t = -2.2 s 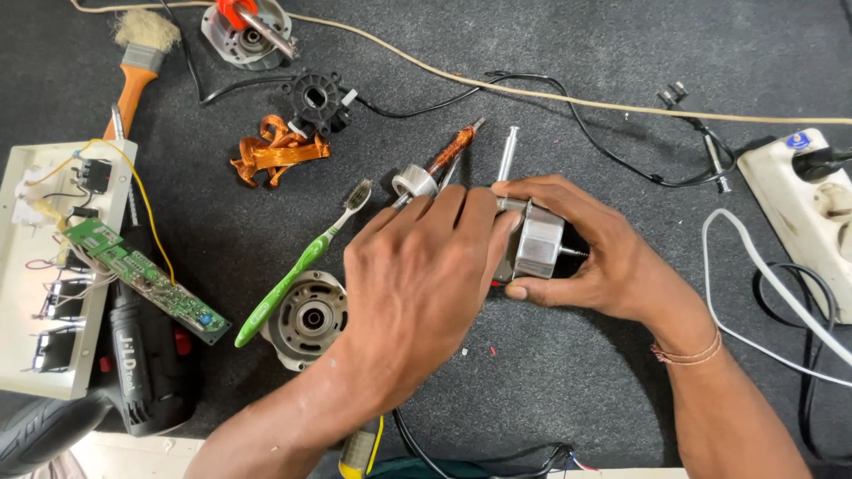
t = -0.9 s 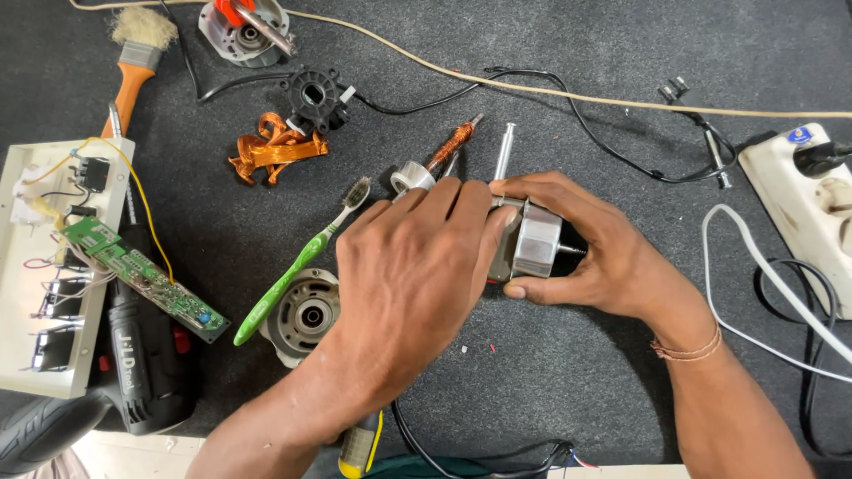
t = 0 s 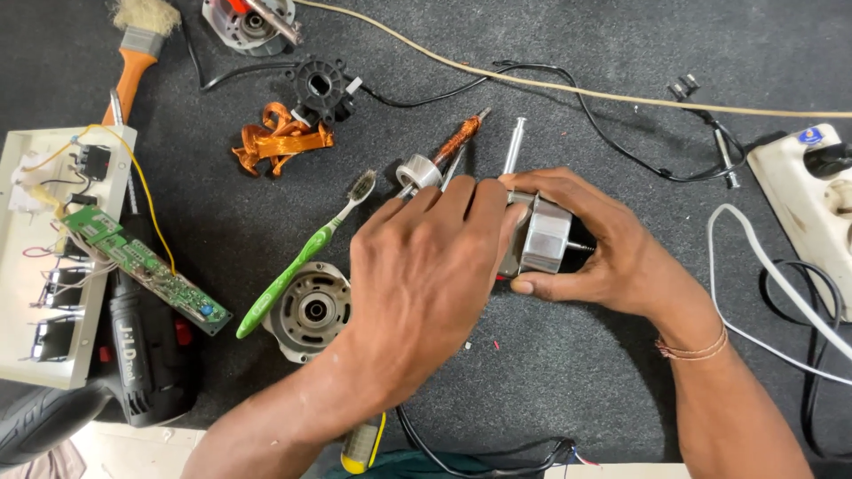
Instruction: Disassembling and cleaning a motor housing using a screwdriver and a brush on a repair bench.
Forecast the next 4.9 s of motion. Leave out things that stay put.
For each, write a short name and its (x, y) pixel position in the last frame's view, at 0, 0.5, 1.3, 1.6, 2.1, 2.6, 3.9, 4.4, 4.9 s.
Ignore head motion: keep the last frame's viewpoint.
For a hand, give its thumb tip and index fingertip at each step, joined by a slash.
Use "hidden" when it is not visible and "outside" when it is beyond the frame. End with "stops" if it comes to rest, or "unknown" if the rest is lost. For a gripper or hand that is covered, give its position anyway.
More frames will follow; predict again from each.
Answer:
left hand: (523, 204)/(485, 222) (531, 215)/(484, 232) (522, 219)/(486, 223) (518, 230)/(488, 225) (511, 236)/(467, 245) (523, 208)/(483, 215) (517, 219)/(483, 223) (531, 209)/(490, 216) (520, 228)/(486, 226)

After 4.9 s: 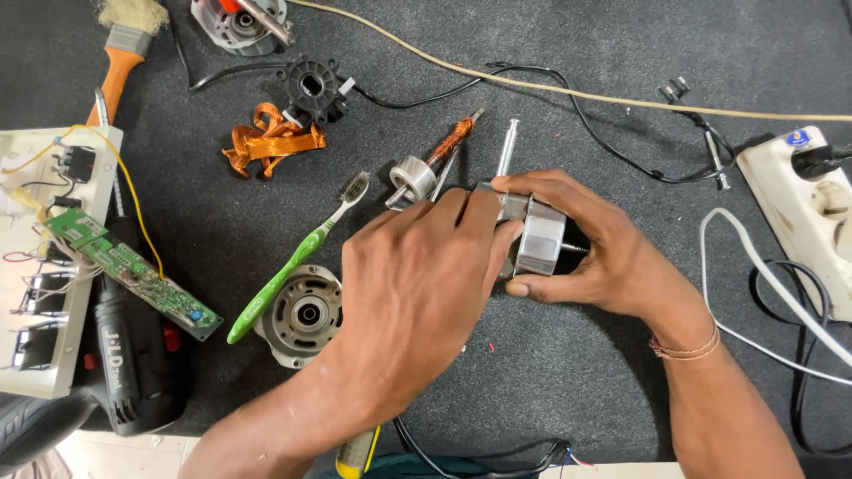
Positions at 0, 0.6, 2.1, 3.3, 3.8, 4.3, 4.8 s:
left hand: (516, 230)/(482, 228) (512, 240)/(480, 220) (514, 225)/(479, 222) (512, 223)/(475, 219) (503, 244)/(473, 235) (511, 213)/(470, 218) (511, 217)/(473, 217)

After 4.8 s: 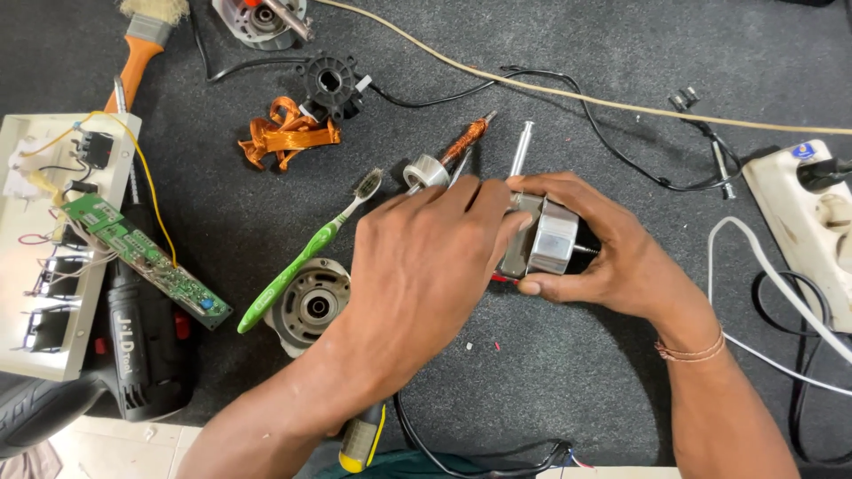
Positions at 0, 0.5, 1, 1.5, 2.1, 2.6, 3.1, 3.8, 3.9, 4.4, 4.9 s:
left hand: (525, 217)/(487, 216) (511, 236)/(466, 235) (527, 212)/(485, 214) (521, 223)/(483, 222) (503, 279)/(476, 260) (521, 217)/(478, 217) (524, 217)/(481, 221) (512, 235)/(480, 227) (513, 234)/(480, 228) (510, 237)/(482, 230) (510, 246)/(471, 240)

